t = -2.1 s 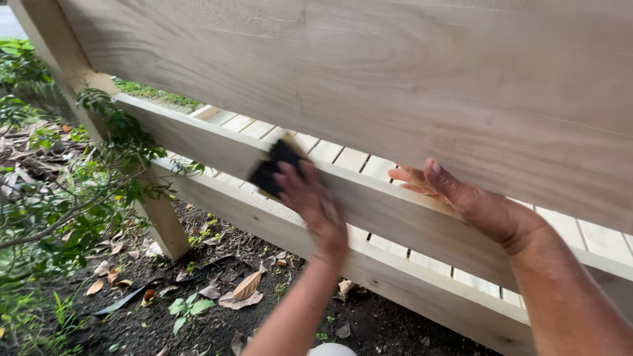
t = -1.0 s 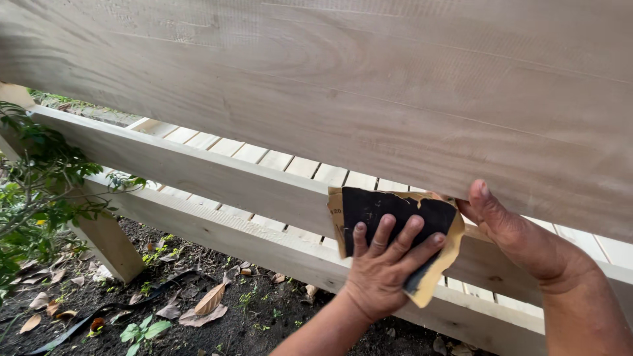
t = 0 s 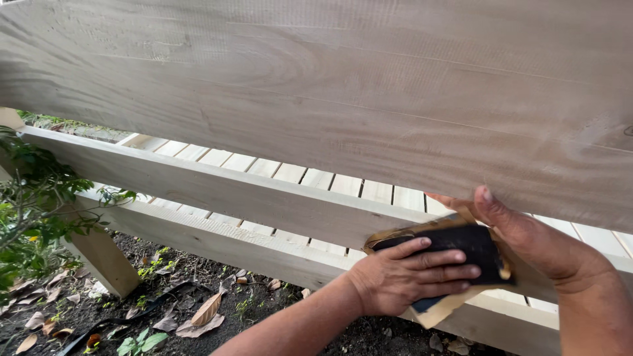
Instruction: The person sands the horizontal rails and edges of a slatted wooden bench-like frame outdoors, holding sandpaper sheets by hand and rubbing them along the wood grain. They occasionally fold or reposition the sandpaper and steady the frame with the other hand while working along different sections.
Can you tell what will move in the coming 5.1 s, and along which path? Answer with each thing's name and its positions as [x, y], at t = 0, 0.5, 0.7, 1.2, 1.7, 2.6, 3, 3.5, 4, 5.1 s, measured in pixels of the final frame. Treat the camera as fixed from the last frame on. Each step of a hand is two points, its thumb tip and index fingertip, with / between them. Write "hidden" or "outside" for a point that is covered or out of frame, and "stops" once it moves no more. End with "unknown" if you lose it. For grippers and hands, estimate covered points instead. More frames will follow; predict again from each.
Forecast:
black and tan sandpaper sheets: [440, 262] [378, 246] [338, 235] [498, 283] [368, 240] [412, 270] [392, 257] [351, 232] [271, 210] [256, 197]
left hand: [422, 288]/[468, 279] [361, 266]/[402, 259] [328, 255]/[368, 253] [492, 304]/[543, 291] [378, 267]/[408, 248] [390, 282]/[428, 276] [369, 281]/[404, 266] [356, 264]/[368, 235] [307, 205]/[271, 188] [299, 197]/[264, 174]
right hand: [478, 186]/[441, 204] [455, 188]/[429, 206] [462, 183]/[429, 203] [483, 194]/[450, 203] [472, 189]/[436, 207] [461, 195]/[425, 207] [430, 188]/[398, 201] [405, 186]/[383, 196] [380, 185]/[371, 193] [322, 179]/[325, 180]

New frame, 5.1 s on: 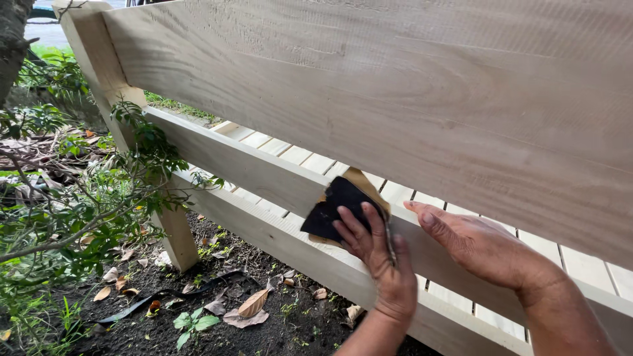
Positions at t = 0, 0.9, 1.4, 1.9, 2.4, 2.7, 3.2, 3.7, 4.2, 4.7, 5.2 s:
black and tan sandpaper sheets: [348, 216] [255, 236] [269, 242] [228, 203] [220, 201] [247, 215] [206, 189] [228, 200] [198, 189] stops
left hand: [392, 224]/[359, 194] [260, 253]/[234, 226] [288, 271]/[287, 221] [259, 212]/[268, 201] [248, 204]/[260, 192] [274, 218]/[279, 198] [233, 183]/[234, 175] [249, 203]/[235, 185] [210, 186]/[192, 180] [195, 187]/[199, 187] [225, 188]/[201, 173]
right hand: [425, 211]/[415, 208] [368, 198]/[370, 187] [367, 200]/[371, 190] [368, 203]/[374, 189] [323, 192]/[336, 172] [295, 184]/[315, 165] [271, 171]/[291, 163] [268, 164]/[294, 166] stops

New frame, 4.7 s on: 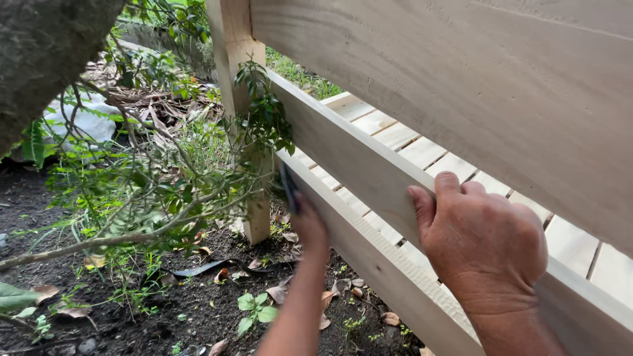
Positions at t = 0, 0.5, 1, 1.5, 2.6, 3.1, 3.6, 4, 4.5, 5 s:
black and tan sandpaper sheets: [290, 190] [298, 192] [296, 193] [297, 211] [372, 260] [391, 282] [409, 295] [351, 259] [381, 267] [387, 289]
left hand: [294, 181]/[295, 177] [330, 194]/[306, 168] [312, 190]/[296, 171] [301, 197]/[299, 191] [402, 260]/[375, 227] [418, 280]/[388, 249] [433, 278]/[399, 246] [381, 250]/[348, 226] [421, 279]/[389, 242] [459, 332]/[463, 324]
right hand: [414, 192]/[453, 204] [415, 190]/[454, 205] [415, 189]/[453, 205] [415, 189]/[452, 202] [418, 190]/[453, 203] [415, 192]/[448, 201] [418, 202]/[446, 191] [504, 262]/[524, 245] [592, 323]/[626, 340] [593, 330]/[627, 341]

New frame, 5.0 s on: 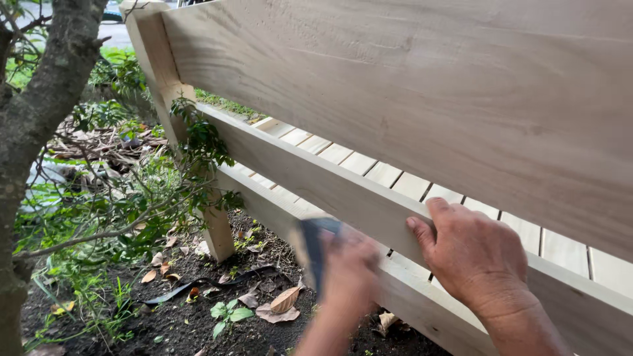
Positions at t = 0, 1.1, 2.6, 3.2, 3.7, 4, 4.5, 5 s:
black and tan sandpaper sheets: [320, 250] [337, 253] [400, 276] [410, 276] [408, 303] [399, 298] [393, 285] [430, 337]
left hand: [374, 266]/[378, 261] [402, 277]/[406, 260] [380, 279]/[379, 264] [392, 289]/[404, 273] [374, 298]/[386, 286] [379, 274]/[386, 283] [359, 255]/[364, 237] [402, 310]/[414, 268]
right hand: [413, 220]/[439, 224] [438, 261]/[434, 241] [433, 311]/[427, 293] [437, 302]/[435, 293] [433, 330]/[436, 311] [439, 330]/[436, 313] [457, 332]/[454, 322] [484, 301]/[445, 310]

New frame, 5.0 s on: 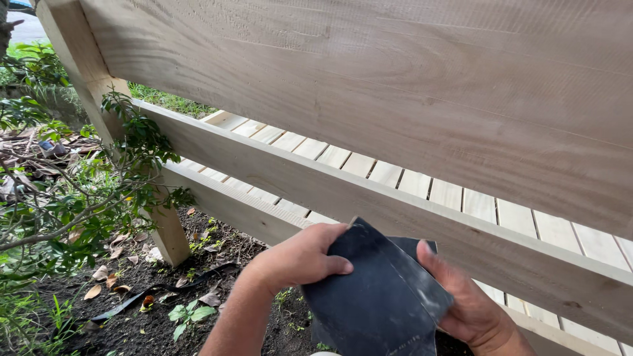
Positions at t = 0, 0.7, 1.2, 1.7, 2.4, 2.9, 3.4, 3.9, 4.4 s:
black and tan sandpaper sheets: [376, 291] [358, 283] [284, 230] [348, 249] [333, 237] [327, 236] [310, 232] [263, 209] [269, 211]
left hand: [351, 271]/[360, 235] [336, 295]/[349, 266] [281, 249]/[291, 224] [354, 269]/[364, 252] [340, 259]/[346, 245] [337, 259]/[347, 250] [312, 256]/[335, 236] [298, 226]/[298, 208] [309, 226]/[313, 221]
right hand: [416, 254]/[388, 268] [371, 294]/[350, 278] [375, 275]/[356, 263] [379, 270]/[359, 258] [363, 199]/[369, 172] [357, 195]/[380, 195] stops

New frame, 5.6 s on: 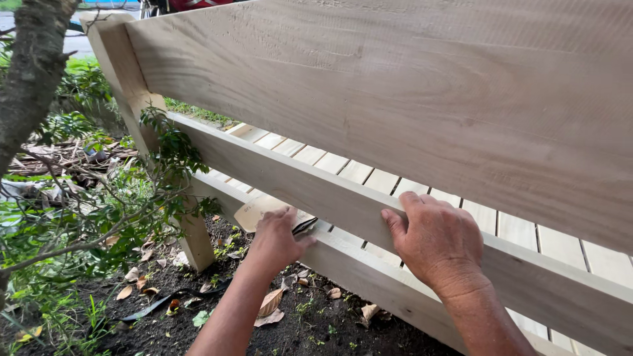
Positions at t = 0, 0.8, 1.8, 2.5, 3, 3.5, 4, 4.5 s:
black and tan sandpaper sheets: [272, 216] [244, 207] [222, 196] [310, 239] [355, 255] [398, 275] [430, 286] [427, 288]
left hand: [312, 235]/[296, 213] [288, 212]/[288, 210] [259, 189]/[264, 183] [343, 261]/[345, 246] [363, 262]/[362, 254] [401, 286]/[405, 269] [444, 305]/[447, 282] [447, 312]/[452, 287]
right hand: [383, 211]/[408, 215] [383, 215]/[406, 214] [381, 215]/[409, 218] [391, 217]/[396, 199] [443, 233]/[436, 205] [441, 229]/[451, 223] stops

